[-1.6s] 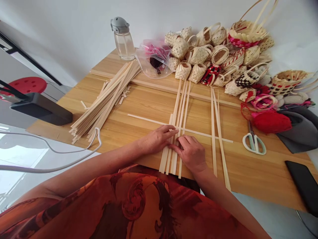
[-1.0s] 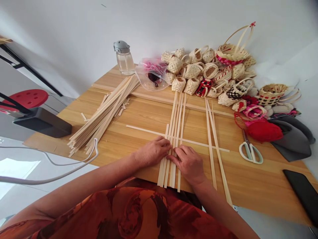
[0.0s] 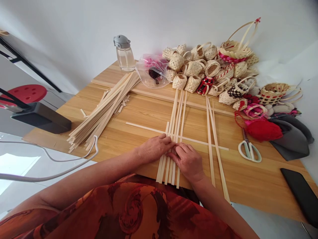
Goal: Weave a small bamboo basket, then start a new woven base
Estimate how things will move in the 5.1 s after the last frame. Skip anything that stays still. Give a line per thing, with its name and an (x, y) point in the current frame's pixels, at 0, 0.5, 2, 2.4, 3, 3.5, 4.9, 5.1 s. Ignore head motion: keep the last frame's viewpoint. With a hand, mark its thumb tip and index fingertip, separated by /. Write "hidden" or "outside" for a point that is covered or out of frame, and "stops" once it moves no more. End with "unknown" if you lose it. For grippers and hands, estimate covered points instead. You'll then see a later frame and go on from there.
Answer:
left hand: (169, 152)/(174, 146) (171, 151)/(175, 146) (171, 151)/(174, 146) (170, 150)/(175, 146) (170, 151)/(175, 145) (170, 151)/(174, 146) (159, 130)/(161, 131) (161, 131)/(161, 132)

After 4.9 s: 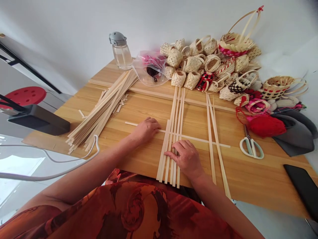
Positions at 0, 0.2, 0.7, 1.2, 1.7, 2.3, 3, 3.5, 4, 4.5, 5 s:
left hand: (158, 129)/(160, 130) (160, 129)/(160, 131) (160, 127)/(161, 129) (164, 141)/(171, 137) (163, 150)/(169, 143) (162, 144)/(170, 139) (169, 140)/(169, 136) (172, 142)/(169, 138) (171, 142)/(171, 136) (170, 142)/(171, 132) (170, 141)/(171, 130)

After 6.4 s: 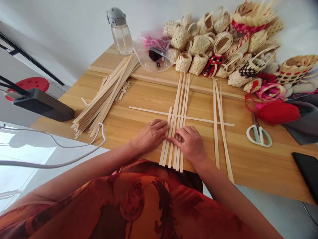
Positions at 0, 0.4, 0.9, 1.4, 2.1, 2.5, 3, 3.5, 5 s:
short bamboo strip: (166, 135) (165, 134) (155, 130) (135, 111) (156, 113) (154, 112) (157, 114) (133, 111) (130, 101)
left hand: (167, 136)/(171, 128) (167, 133)/(170, 126) (158, 123)/(156, 121) (142, 113)/(142, 116) (160, 116)/(160, 118) (158, 115)/(158, 116) (157, 115)/(156, 117) (141, 113)/(144, 113) (180, 131)/(180, 129)

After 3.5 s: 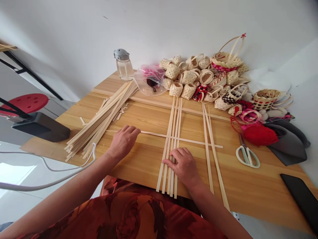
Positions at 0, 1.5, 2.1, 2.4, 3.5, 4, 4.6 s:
short bamboo strip: (129, 131) (127, 121) stops
left hand: (137, 134)/(139, 133) (173, 152)/(174, 150) (174, 152)/(175, 150) (172, 151)/(176, 149) (173, 153)/(176, 150) stops
right hand: (163, 161)/(171, 158) (163, 161)/(171, 157) (169, 155)/(171, 157) (169, 154)/(171, 157) (166, 157)/(171, 157) stops

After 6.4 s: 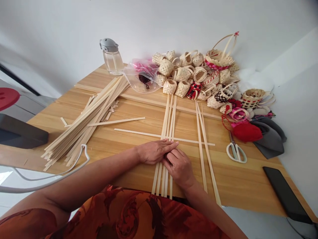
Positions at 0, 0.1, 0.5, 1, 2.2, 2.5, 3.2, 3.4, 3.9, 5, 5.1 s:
long bamboo strip: (201, 146) (201, 146) (201, 146) (201, 146) (195, 152) (184, 151) (190, 147) (190, 145) (180, 145) (176, 145) (177, 142)
left hand: (166, 157)/(179, 144) (165, 157)/(178, 145) (168, 163)/(178, 149) (168, 164)/(178, 152) (168, 165)/(178, 148) (168, 165)/(177, 152) stops
right hand: (163, 157)/(166, 160) (164, 157)/(166, 161) (169, 161)/(169, 162) (180, 148)/(178, 139) (195, 153)/(197, 156) (184, 152)/(186, 156) (187, 146)/(188, 151) (188, 144)/(187, 148) (180, 150)/(181, 148) (178, 157)/(177, 147) (177, 157)/(176, 147)

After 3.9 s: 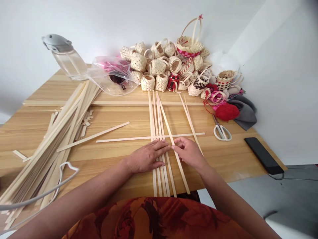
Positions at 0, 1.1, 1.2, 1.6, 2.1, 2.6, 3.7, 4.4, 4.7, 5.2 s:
right hand: (174, 146)/(174, 143) (172, 154)/(169, 144) (172, 154)/(169, 144) (172, 155)/(169, 145) (173, 157)/(172, 145) (173, 204)/(170, 178) (179, 187)/(170, 178) (179, 185)/(171, 179) (194, 146)/(190, 142) (193, 124)/(195, 124)

